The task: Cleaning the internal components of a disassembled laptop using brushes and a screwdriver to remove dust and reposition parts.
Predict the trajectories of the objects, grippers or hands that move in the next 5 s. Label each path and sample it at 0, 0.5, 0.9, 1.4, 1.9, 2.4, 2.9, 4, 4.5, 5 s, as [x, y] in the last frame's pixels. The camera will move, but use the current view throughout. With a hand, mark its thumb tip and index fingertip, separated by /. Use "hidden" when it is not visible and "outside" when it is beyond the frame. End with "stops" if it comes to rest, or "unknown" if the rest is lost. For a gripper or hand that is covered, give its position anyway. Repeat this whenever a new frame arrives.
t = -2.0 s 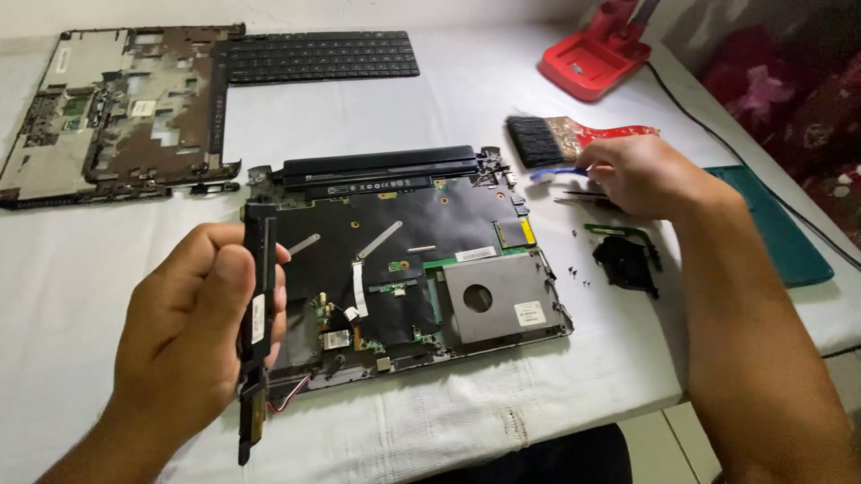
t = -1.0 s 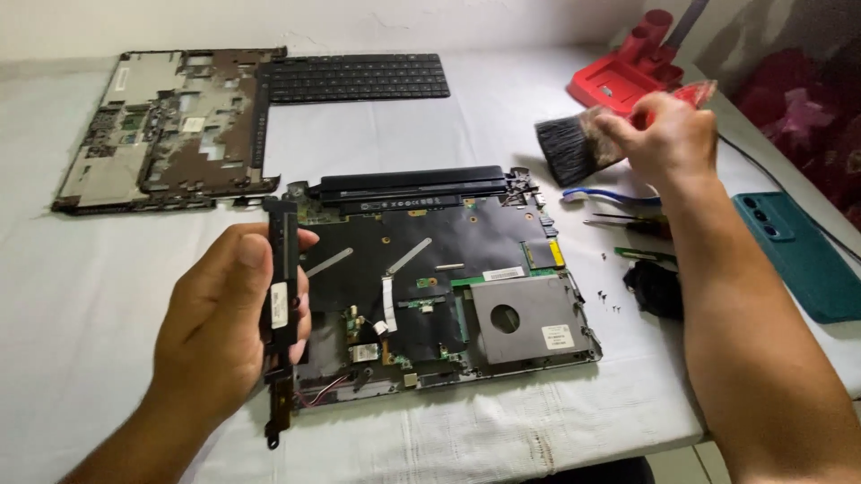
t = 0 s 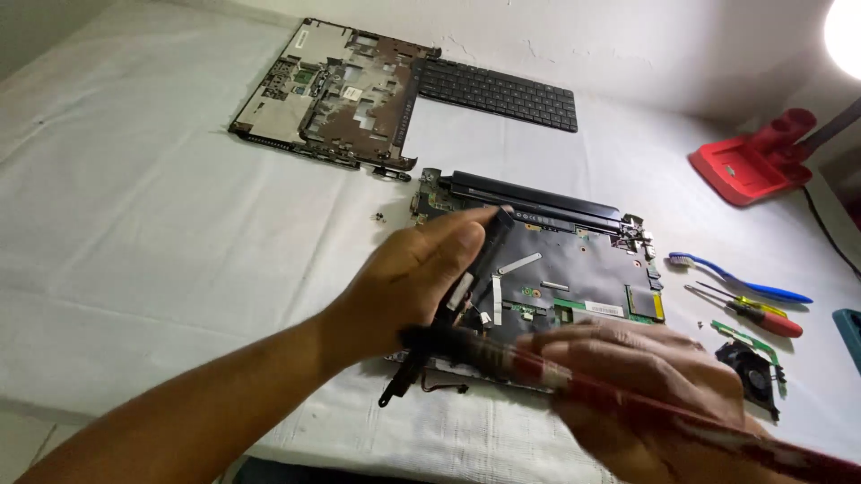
red-handled paintbrush: [565, 382] [629, 313] [640, 292] [593, 342] [545, 399] [628, 306] [635, 289] [558, 394] [571, 347] [573, 342]
long black laptop speaker bar: [448, 307] [450, 306] [446, 302] [453, 298] [447, 283] [438, 271] [451, 281] [447, 274] [443, 285] [437, 263]
left hand: [476, 231]/[511, 220] [480, 235]/[522, 237] [478, 238]/[505, 227] [473, 235]/[507, 232] [459, 224]/[478, 211] [445, 204]/[472, 198] [458, 221]/[481, 213] [456, 217]/[466, 210] [437, 220]/[431, 215] [448, 197]/[442, 183]
right hand: [561, 403]/[538, 347] [585, 321]/[594, 294] [598, 316]/[610, 283] [564, 345]/[572, 313] [534, 403]/[516, 366] [612, 326]/[603, 277] [625, 306]/[629, 271] [534, 406]/[512, 381] [572, 383]/[565, 332] [566, 356]/[550, 323]

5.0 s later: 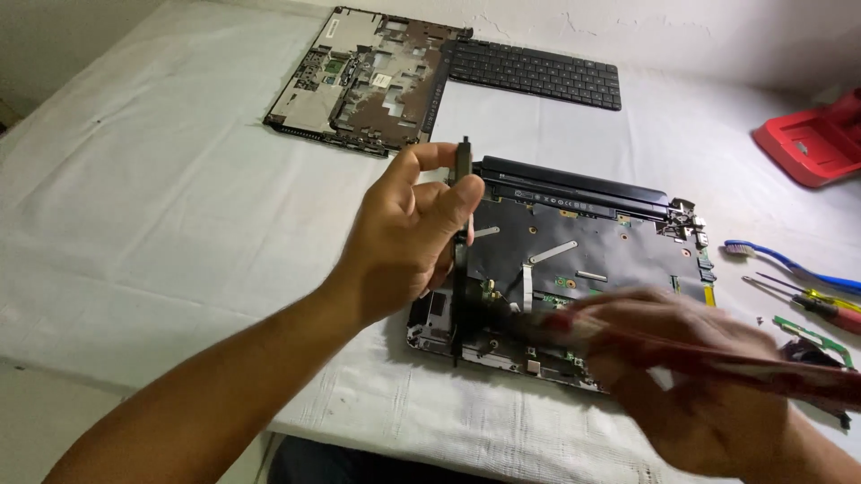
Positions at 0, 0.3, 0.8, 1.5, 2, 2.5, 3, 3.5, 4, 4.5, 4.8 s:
red-handled paintbrush: [605, 339] [581, 430] [587, 400] [580, 399] [564, 395] [662, 315] [610, 334] [662, 281] [662, 275] [728, 274] [702, 281]
long black laptop speaker bar: [461, 253] [447, 255] [449, 257] [465, 276] [465, 281] [466, 279] [464, 283] [462, 291] [486, 289] [490, 239] [499, 238]
left hand: [472, 183]/[467, 169] [471, 185]/[447, 166] [485, 199]/[458, 164] [487, 206]/[497, 197] [492, 215]/[507, 202] [484, 213]/[493, 200] [492, 213]/[510, 206] [499, 219]/[531, 216] [526, 265]/[537, 194] [501, 250]/[523, 194] [513, 251]/[528, 194]
right hand: [597, 353]/[580, 317] [547, 450]/[515, 419] [557, 396]/[553, 368] [575, 423]/[540, 382] [548, 403]/[534, 371] [637, 321]/[633, 336] [615, 350]/[603, 320] [646, 281]/[638, 259] [638, 280]/[653, 249] [704, 292]/[731, 251] [678, 289]/[680, 283]

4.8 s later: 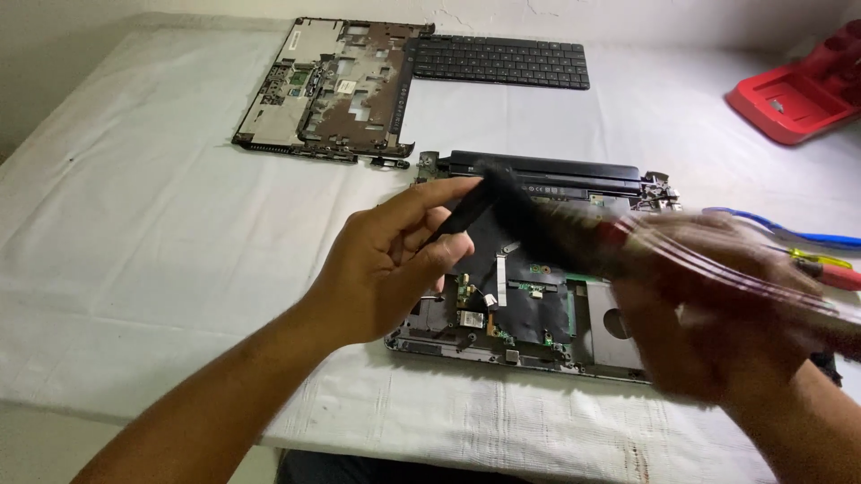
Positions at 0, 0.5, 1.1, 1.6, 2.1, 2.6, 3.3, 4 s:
red-handled paintbrush: [646, 253] [518, 368] [522, 342] [468, 413] [465, 417] [531, 350] [529, 407] [545, 364]
long black laptop speaker bar: [449, 231] [441, 249] [429, 233] [410, 228] [413, 256] [401, 251] [413, 254] [413, 275]
left hand: [462, 244]/[476, 185] [436, 213]/[473, 187] [419, 200]/[448, 177] [405, 187]/[410, 173] [438, 217]/[431, 190] [419, 198]/[414, 188] [426, 200]/[415, 191] [428, 201]/[428, 212]
right hand: [624, 264]/[625, 258] [540, 355]/[518, 320] [517, 321]/[519, 295] [504, 410]/[473, 377] [507, 419]/[482, 378] [529, 359]/[516, 328] [508, 410]/[505, 388] [550, 361]/[529, 325]

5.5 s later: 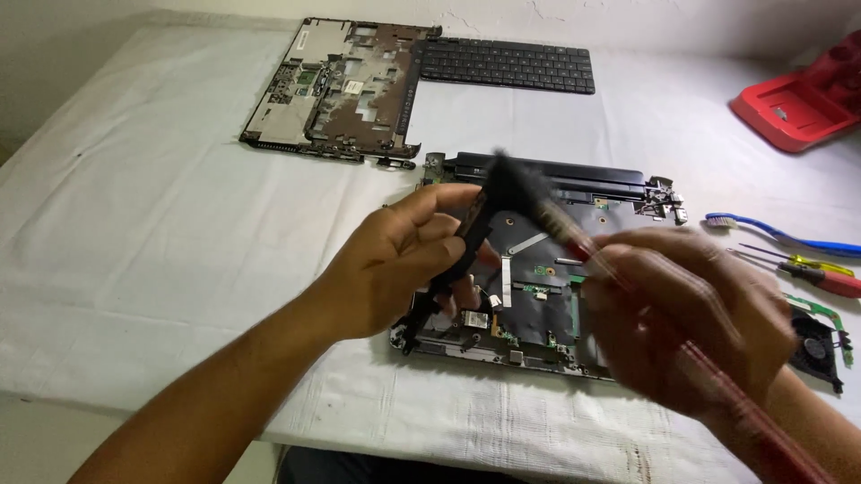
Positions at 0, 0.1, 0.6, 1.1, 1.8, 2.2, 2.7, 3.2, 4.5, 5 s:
red-handled paintbrush: [599, 262] [551, 337] [520, 365] [857, 121] [808, 176] [785, 196] stops
long black laptop speaker bar: [451, 266] [450, 250] [462, 240] [526, 236] [605, 300] [614, 266] [632, 199] [833, 196] outside hidden
left hand: [460, 242]/[489, 199] [445, 242]/[478, 184] [461, 238]/[478, 229] [473, 258]/[485, 216] [504, 298]/[547, 268] [499, 276]/[527, 239] [554, 213]/[574, 183] [615, 305]/[639, 224] [502, 270]/[512, 218] [492, 246]/[503, 223]
right hand: [588, 282]/[601, 260] [549, 322]/[560, 295] [529, 363]/[516, 337] [755, 149]/[764, 157] [778, 175]/outside [767, 175]/[801, 200] [623, 249]/[625, 208] [822, 344]/[851, 260] outside unknown

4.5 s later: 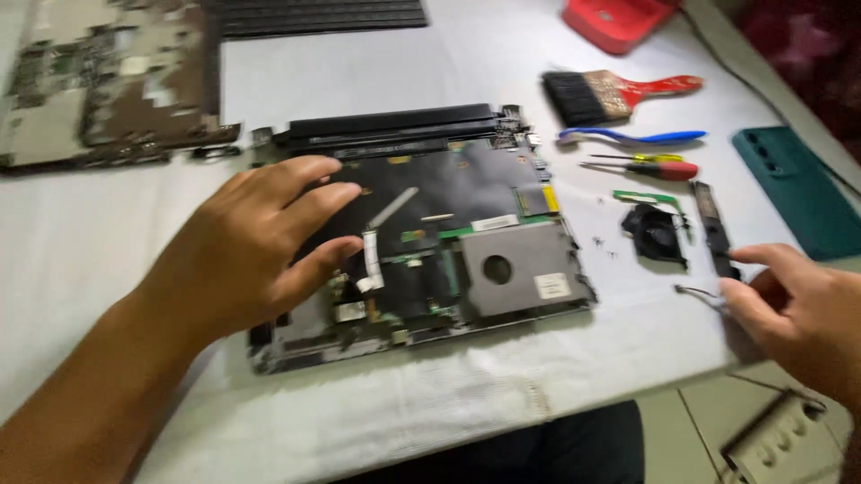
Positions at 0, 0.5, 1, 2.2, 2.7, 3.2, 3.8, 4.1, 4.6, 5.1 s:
long black laptop speaker bar: [718, 249] hidden hidden hidden hidden hidden hidden [740, 228] stops
tiny black screw: hidden hidden hidden hidden hidden [215, 214] [280, 226] [325, 234] [430, 254] [583, 234]
left hand: [354, 249]/[351, 188] [337, 226]/[343, 195] [355, 236]/[365, 217] [244, 158]/[258, 139] [210, 215]/[226, 203] [204, 212]/[211, 220] [205, 203]/[196, 206] [392, 263]/[387, 273] [416, 271]/[413, 261] [423, 299]/[441, 257]

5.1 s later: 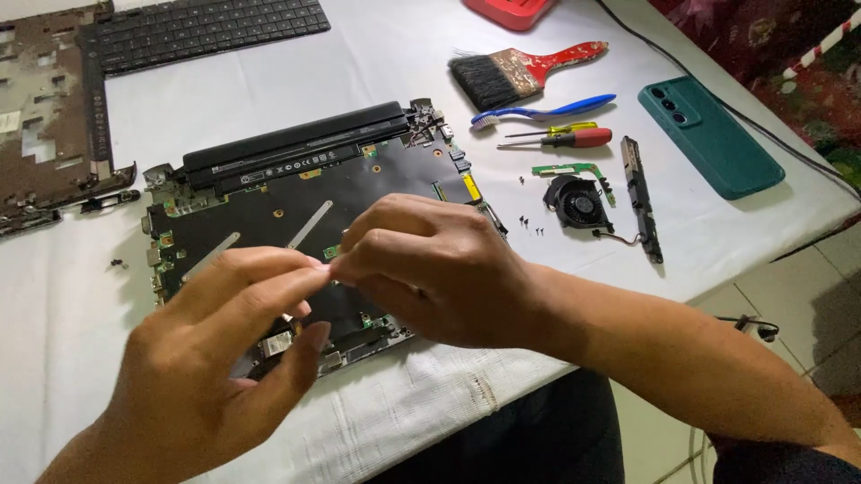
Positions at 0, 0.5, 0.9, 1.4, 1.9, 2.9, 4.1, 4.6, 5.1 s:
tiny black screw: [454, 233] [594, 187] [609, 216] hidden hidden [595, 222] hidden hidden hidden
left hand: [319, 327]/[327, 281] [322, 332]/[336, 294] [305, 310]/[317, 283] [292, 300]/[305, 277] [290, 301]/[304, 278] [295, 307]/[297, 258] [204, 266]/[203, 243] [261, 325]/[266, 328] [268, 346]/[256, 353]
right hand: [342, 263]/[340, 277] [628, 179]/[618, 185] [629, 216]/[620, 210] [622, 221]/[622, 210] [642, 213]/[634, 201] unknown

